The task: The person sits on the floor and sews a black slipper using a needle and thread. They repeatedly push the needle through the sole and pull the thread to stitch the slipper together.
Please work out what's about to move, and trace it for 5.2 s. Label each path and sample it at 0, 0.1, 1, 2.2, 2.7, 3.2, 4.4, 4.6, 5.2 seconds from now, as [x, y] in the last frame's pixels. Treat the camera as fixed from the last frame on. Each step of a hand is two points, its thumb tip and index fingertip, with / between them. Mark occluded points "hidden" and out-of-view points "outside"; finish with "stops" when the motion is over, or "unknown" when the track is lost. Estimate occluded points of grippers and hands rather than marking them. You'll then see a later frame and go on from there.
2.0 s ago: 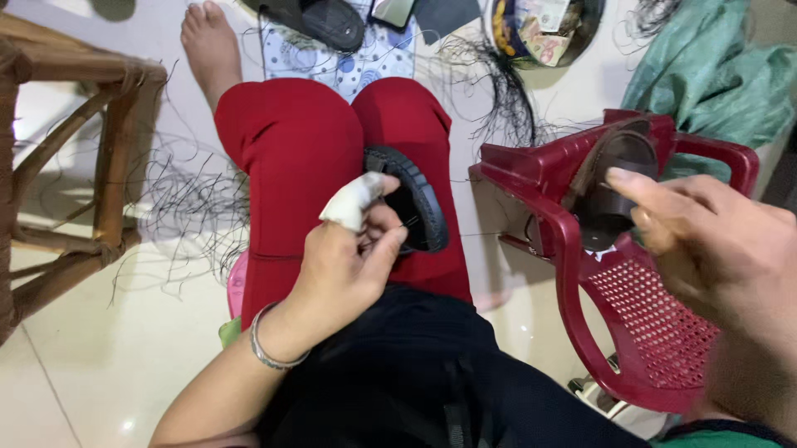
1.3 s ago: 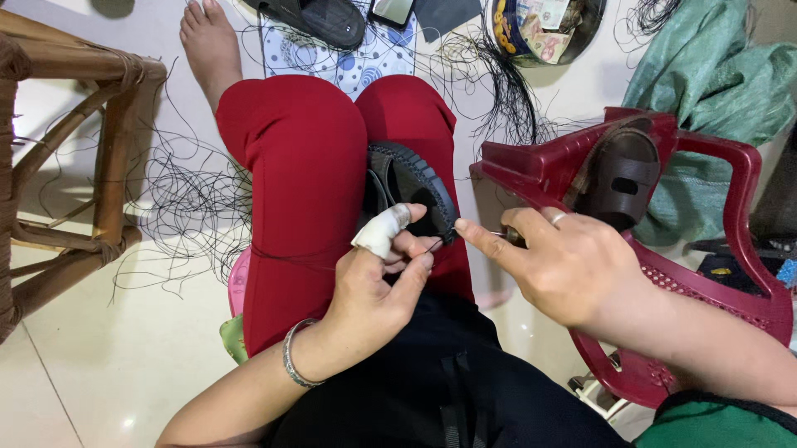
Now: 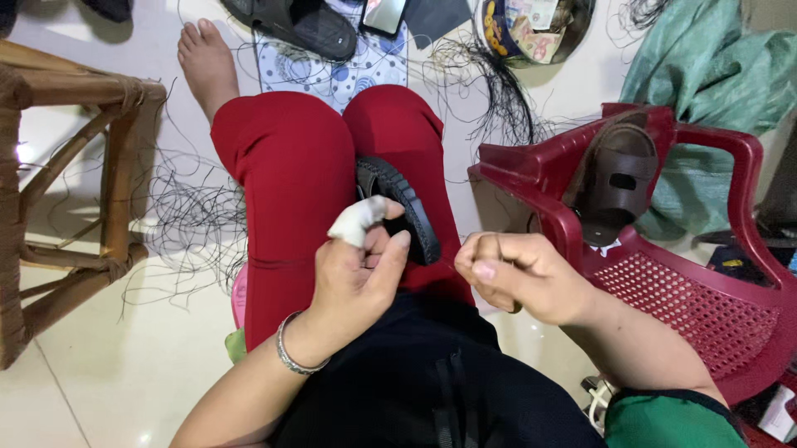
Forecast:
black slipper: [398, 208] [401, 207] [396, 203] [396, 203] [396, 203] [396, 203] [382, 213] [386, 215] [395, 208]
wooden-handled stitching awl: [503, 276] [510, 269] [487, 231] [679, 114] [492, 241] [492, 234] [462, 257] [533, 207] [491, 248]
black sewing thread: [436, 259] [437, 255] [421, 246] [364, 259] [275, 248] [339, 245] [339, 282] [328, 275] [284, 283]
left hand: [402, 238]/[399, 210] [408, 247]/[394, 208] [396, 221]/[395, 183] [334, 269]/[343, 263] [13, 231]/[63, 196] [248, 198]/[282, 198] [325, 327]/[320, 311] [260, 282]/[230, 261] [436, 265]/[415, 199]
right hand: [473, 265]/[490, 297] [486, 248]/[494, 283] [470, 245]/[451, 231] [670, 78]/[651, 87] [451, 250]/[436, 249] [470, 199]/[462, 248] [423, 262]/[427, 206] [510, 216]/[543, 142] [501, 270]/[453, 244]

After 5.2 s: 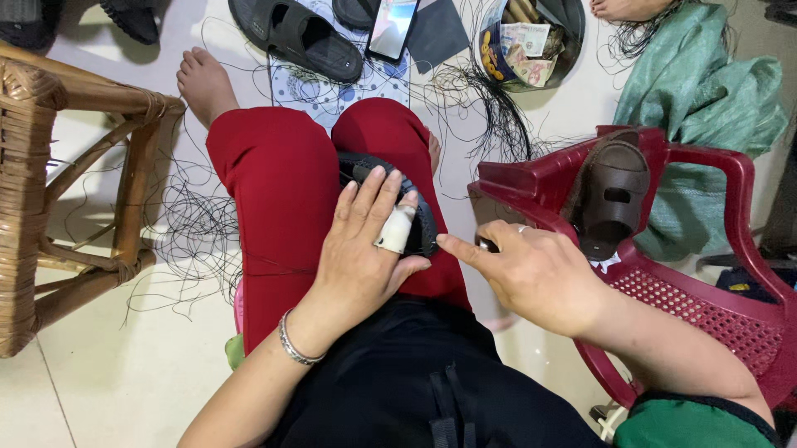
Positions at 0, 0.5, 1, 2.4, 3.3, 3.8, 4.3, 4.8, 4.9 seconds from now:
wooden-handled stitching awl: [484, 244] [470, 238] [447, 234] [519, 248] [483, 243] [443, 239] [449, 238] stops
black sewing thread: [286, 271] [286, 271] [286, 271] [349, 252] [286, 252] [286, 252] [301, 258] [401, 244] [405, 246]
left hand: [431, 259]/[412, 193] [437, 256]/[425, 189] [432, 251]/[413, 188] [310, 249]/[322, 208] [438, 250]/[406, 191] [432, 247]/[396, 187] [418, 270]/[392, 294] [398, 248]/[400, 227] [412, 262]/[415, 237]
right hand: [495, 267]/[448, 239] [465, 242]/[463, 236] [443, 236]/[445, 231] [514, 248]/[482, 230] [485, 253]/[450, 235] [451, 237]/[442, 237] [445, 243]/[430, 222] stops

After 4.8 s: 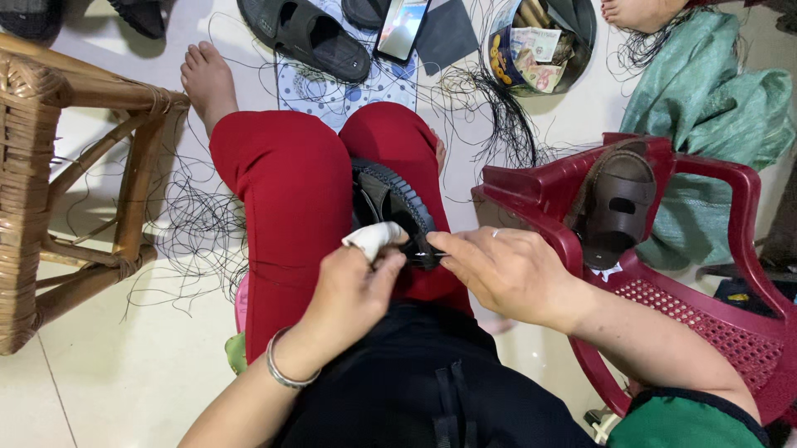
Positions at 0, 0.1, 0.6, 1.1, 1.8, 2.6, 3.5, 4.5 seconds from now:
wooden-handled stitching awl: [458, 255] [459, 255] [510, 260] [492, 280] [671, 165] [471, 252] [485, 254] [447, 247]
black sewing thread: [405, 255] [409, 257] [440, 261] [437, 265] [400, 269] [317, 247] [384, 259] [301, 251]
left hand: [402, 259]/[405, 237] [415, 273]/[419, 247] [421, 274]/[402, 208] [406, 261]/[404, 232] [356, 295]/[350, 291] [234, 200]/[272, 211] [389, 270]/[355, 211] [417, 286]/[401, 288]
right hand: [447, 257]/[431, 236] [448, 259]/[432, 241] [481, 270]/[463, 251] [474, 255]/[477, 285] [646, 143]/[640, 154] [467, 210]/[462, 241] [491, 269]/[444, 251] [447, 257]/[440, 232]

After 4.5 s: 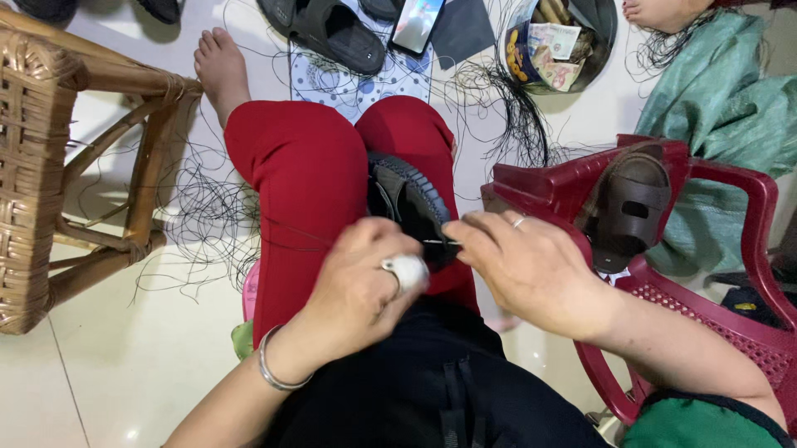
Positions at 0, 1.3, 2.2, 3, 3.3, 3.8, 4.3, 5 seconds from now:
wooden-handled stitching awl: [458, 244] [545, 224] [484, 242] [497, 244] [501, 239] [494, 240] [463, 246] [576, 253]
black sewing thread: [311, 243] [407, 258] [333, 235] [291, 249] [291, 249] [291, 249] [290, 252] [465, 240]
left hand: [426, 283]/[410, 283] [376, 269]/[381, 232] [171, 177]/[217, 197] [191, 215]/[141, 192] [439, 268]/[407, 191] [456, 252]/[420, 185] [401, 255]/[399, 252] [403, 241]/[404, 203]
right hand: [458, 254]/[452, 229] [546, 192]/[565, 194] [479, 204]/[470, 235] [492, 265]/[457, 241] [505, 263]/[460, 237] [506, 255]/[462, 229] [478, 287]/[469, 244] [564, 282]/[535, 218]

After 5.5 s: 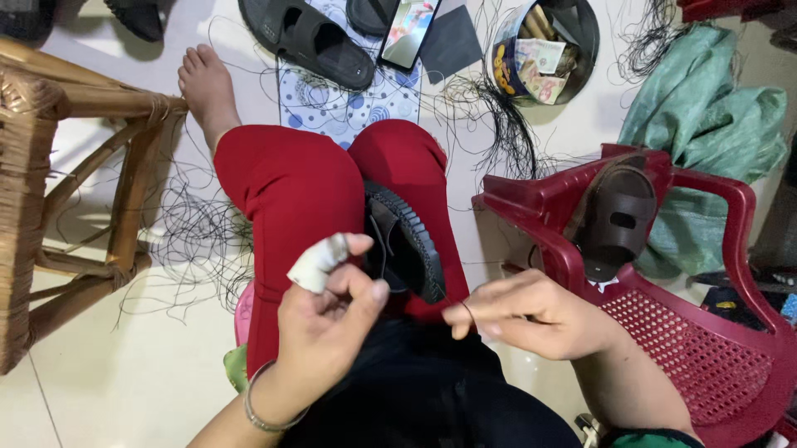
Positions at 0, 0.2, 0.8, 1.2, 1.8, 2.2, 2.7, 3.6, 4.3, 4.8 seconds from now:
black slipper: [403, 240] [403, 240] [403, 240] [403, 240] [403, 240] [415, 236] [415, 222] [408, 240] [404, 216] [400, 218]
wooden-handled stitching awl: [511, 319] [448, 326] [474, 287] [503, 284] [561, 277] [512, 269] [517, 286] [523, 291] [500, 283] [457, 275]
black sewing thread: [417, 299] [416, 313] [368, 278] [319, 277] [350, 292] [322, 290] [302, 293] [305, 303] stops
left hand: [382, 288]/[368, 244] [403, 319]/[401, 276] [256, 282]/[302, 288] [101, 226]/[148, 232] [299, 291]/[305, 279] [168, 323]/[204, 345] [111, 349]/[146, 367] [406, 299]/[387, 255] [447, 296]/[436, 231] [447, 296]/[435, 231]
right hand: [477, 328]/[449, 313] [441, 324]/[434, 300] [450, 285]/[433, 250] [462, 257]/[457, 305] [506, 284]/[495, 275] [476, 265]/[491, 203] [487, 278]/[517, 217] [505, 289]/[492, 259] [501, 296]/[466, 280] [462, 282]/[458, 274]

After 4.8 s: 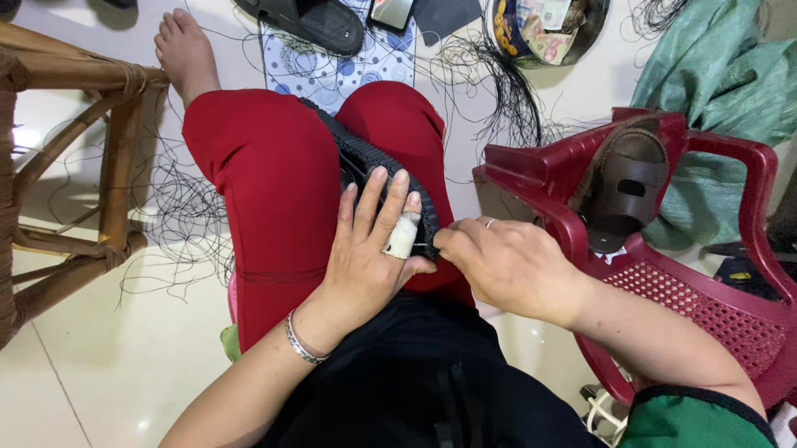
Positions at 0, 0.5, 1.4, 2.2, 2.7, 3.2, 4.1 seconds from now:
black slipper: [384, 184] [383, 190] [384, 196] [379, 202] stops
wooden-handled stitching awl: [446, 245] [447, 250] [543, 255] [432, 295] [453, 272] [474, 249] [480, 244]
black sewing thread: [284, 275] [289, 282] [460, 247] [409, 283] [409, 288] [312, 248] [371, 259]
left hand: [436, 267]/[420, 198] [425, 311]/[424, 293] [402, 255]/[401, 221] [399, 287]/[395, 270] [335, 317]/[367, 309] [130, 192]/[182, 211] [326, 241]/[289, 203]
right hand: [451, 252]/[447, 244] [466, 255]/[437, 229] [549, 274]/[488, 239] [422, 285]/[415, 273] [507, 208]/[509, 183] [461, 212]/[463, 248] [476, 263]/[439, 244]

